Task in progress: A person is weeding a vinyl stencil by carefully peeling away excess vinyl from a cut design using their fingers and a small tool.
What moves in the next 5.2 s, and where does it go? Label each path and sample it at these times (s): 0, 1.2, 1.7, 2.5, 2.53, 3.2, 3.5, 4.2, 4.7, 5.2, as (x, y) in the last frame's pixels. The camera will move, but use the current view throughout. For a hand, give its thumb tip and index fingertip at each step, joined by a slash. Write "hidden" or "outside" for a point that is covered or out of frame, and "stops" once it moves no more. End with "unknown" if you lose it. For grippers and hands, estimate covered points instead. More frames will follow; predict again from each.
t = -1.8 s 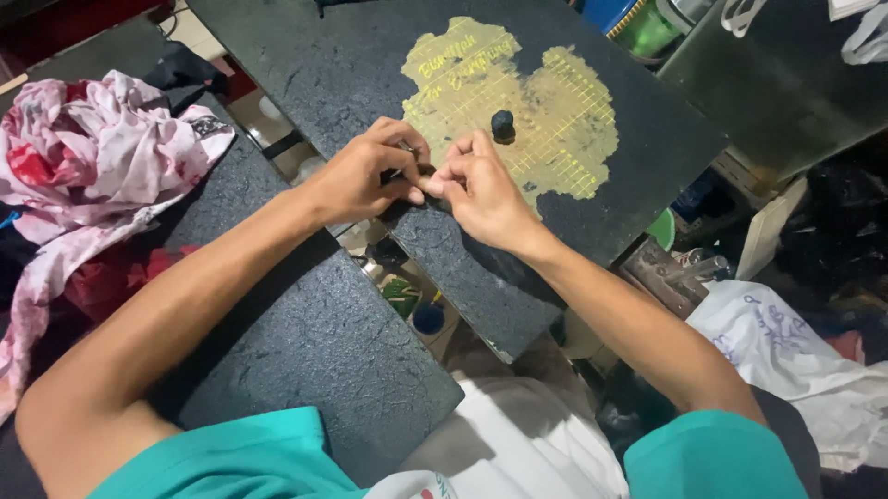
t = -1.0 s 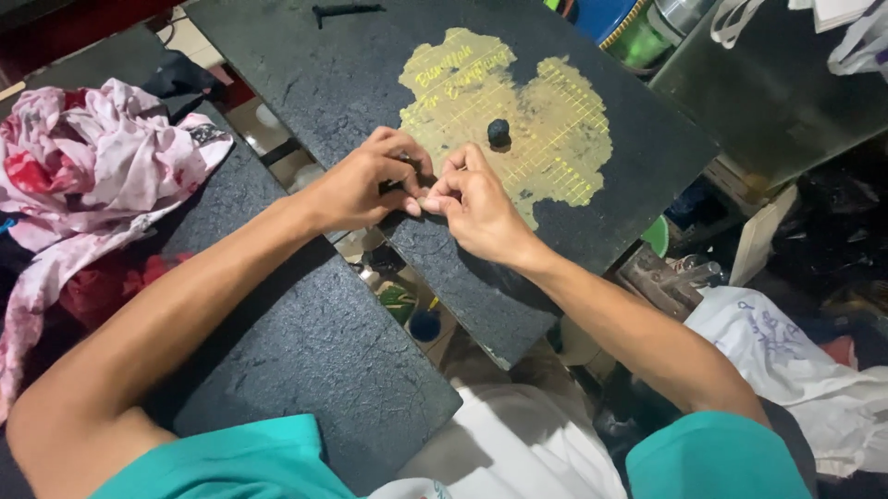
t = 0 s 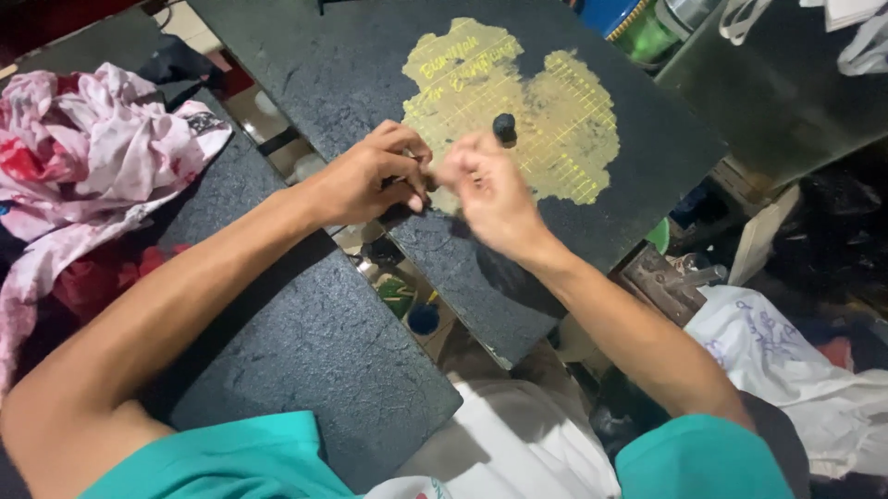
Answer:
black ball of vinyl scraps: (504, 128) (508, 128) (515, 100) (478, 117) (477, 115) (476, 114) (475, 113) (474, 107) (482, 106) (487, 106)
left hand: (425, 207)/(421, 199) (415, 158)/(415, 165) (429, 142)/(429, 147) (432, 123)/(451, 115) (435, 125)/(454, 116) (439, 131)/(461, 119) (439, 129)/(460, 120) (442, 141)/(467, 100) (443, 164)/(477, 120) (410, 146)/(476, 119)
right hand: (437, 172)/(440, 187) (511, 117)/(547, 137) (474, 123)/(489, 77) (452, 152)/(477, 95) (450, 150)/(474, 94) (459, 117)/(468, 103) (456, 121)/(454, 93) (466, 109)/(460, 93) (472, 119)/(488, 84) (492, 99)/(478, 77)

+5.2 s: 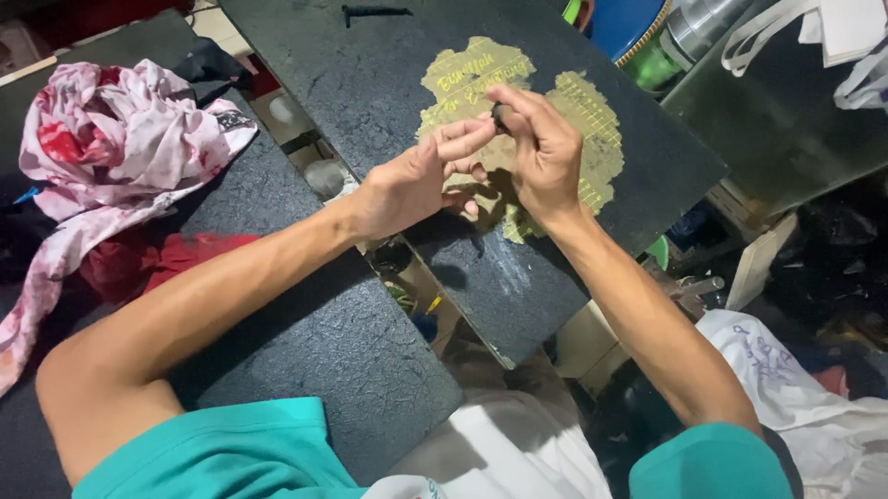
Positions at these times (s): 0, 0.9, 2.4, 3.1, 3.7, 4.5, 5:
black ball of vinyl scraps: (502, 118) (479, 122) (460, 179) (455, 175) hidden hidden hidden
left hand: (432, 149)/(491, 130) (459, 137)/(467, 141) (432, 208)/(433, 201) (428, 188)/(424, 189) (423, 170)/(421, 166) (407, 173)/(427, 164) (411, 170)/(422, 169)
right hand: (508, 112)/(496, 90) (472, 132)/(473, 107) (454, 162)/(449, 161) (442, 179)/(431, 162) (425, 173)/(422, 177) (417, 176)/(419, 176) (397, 197)/(402, 166)

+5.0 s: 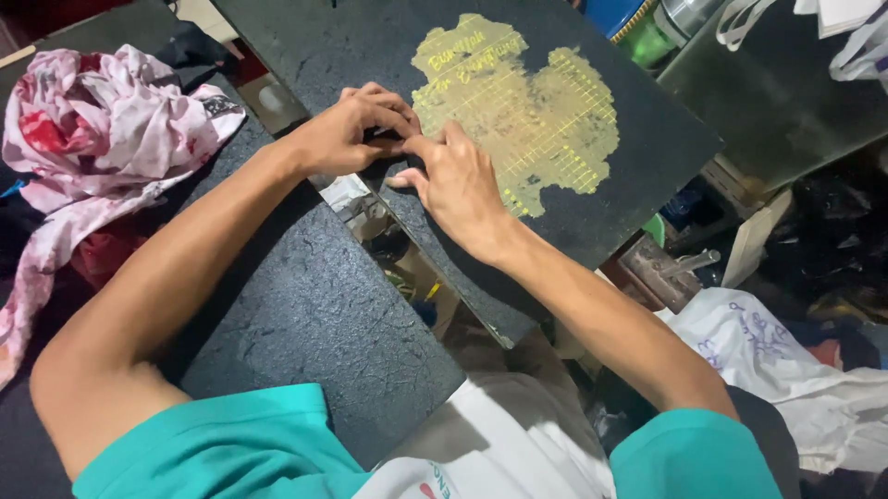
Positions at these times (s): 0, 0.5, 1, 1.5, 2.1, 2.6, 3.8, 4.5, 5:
black ball of vinyl scraps: hidden hidden hidden hidden hidden (438, 100) (508, 165) (463, 194) (486, 186)
left hand: (405, 151)/(416, 150) (400, 154)/(416, 152) (406, 145)/(413, 153) (407, 133)/(407, 151) (416, 136)/(417, 140) (417, 179)/(427, 169) (453, 197)/(434, 184) (436, 186)/(435, 187) (437, 196)/(426, 192)
right hand: (391, 178)/(396, 146) (425, 162)/(414, 143) (393, 161)/(410, 158) (399, 178)/(426, 150) (406, 168)/(415, 162) (445, 77)/(428, 50) (489, 164)/(478, 151) (460, 200)/(446, 182) (479, 186)/(466, 170)

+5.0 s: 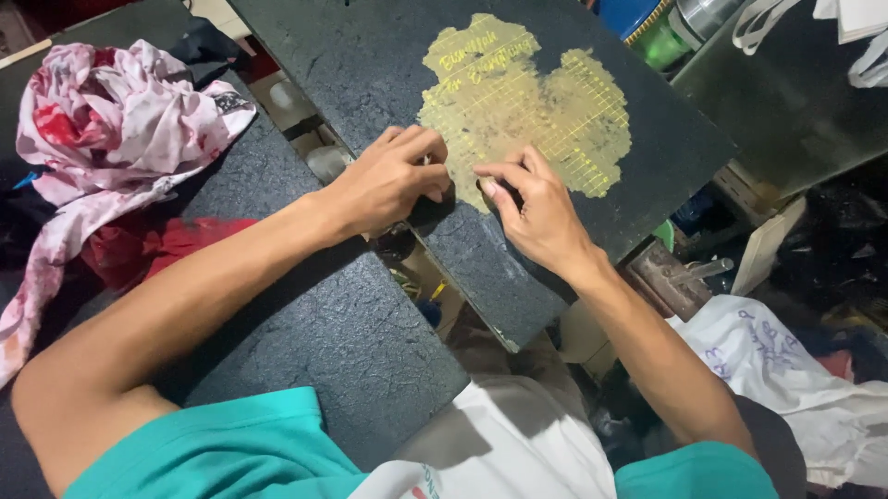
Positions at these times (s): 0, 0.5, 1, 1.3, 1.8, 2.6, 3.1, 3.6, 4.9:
right hand: (488, 188)/(476, 171) (451, 205)/(448, 194) (442, 193)/(459, 196) (456, 192)/(460, 196) (448, 196)/(444, 195) (452, 193)/(459, 196) (451, 189)/(455, 193) (455, 194)/(458, 196) (468, 181)/(464, 181)

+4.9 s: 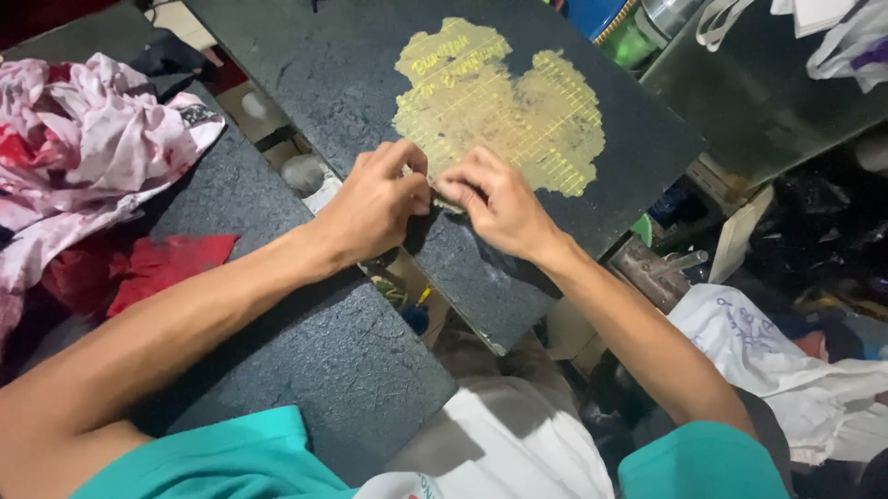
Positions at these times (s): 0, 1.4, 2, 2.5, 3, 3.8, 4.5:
left hand: (426, 206)/(418, 207) (430, 207)/(418, 208) (433, 214)/(423, 214) (433, 212)/(425, 212) (441, 220)/(435, 216) (427, 213)/(430, 218) (419, 207)/(421, 219)
right hand: (446, 188)/(442, 187) (439, 212)/(443, 205) (440, 202)/(453, 208) (445, 211)/(446, 211) (452, 179)/(453, 195) (444, 232)/(440, 209) (441, 211)/(444, 213)

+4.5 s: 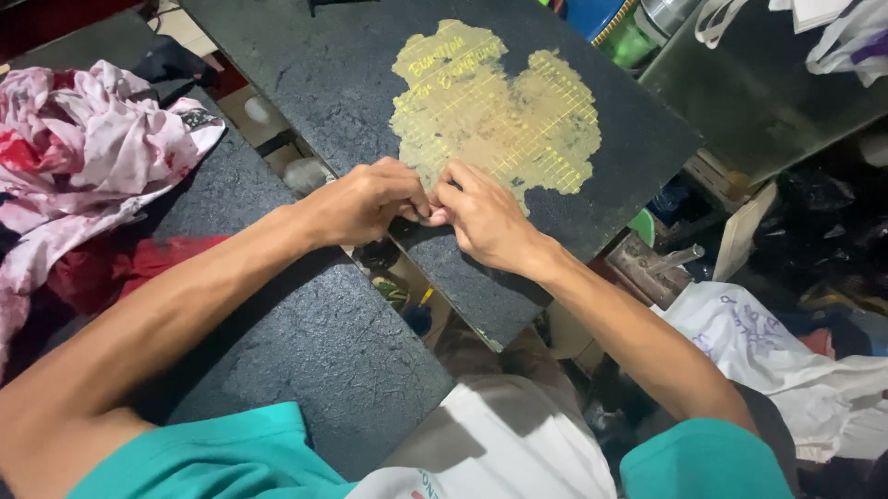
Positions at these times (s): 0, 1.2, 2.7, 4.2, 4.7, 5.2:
black ball of vinyl scraps: hidden (495, 124) (568, 105) (540, 145) (522, 157) (522, 157)
left hand: (415, 206)/(417, 217) (498, 139)/(493, 104) (558, 116)/(573, 79) (401, 220)/(416, 207) (416, 196)/(403, 200) (413, 200)/(398, 204)
right hand: (437, 210)/(440, 212) (508, 161)/(503, 135) (549, 116)/(572, 85) (537, 143)/(535, 111) (492, 229)/(494, 217) (489, 219)/(501, 230)

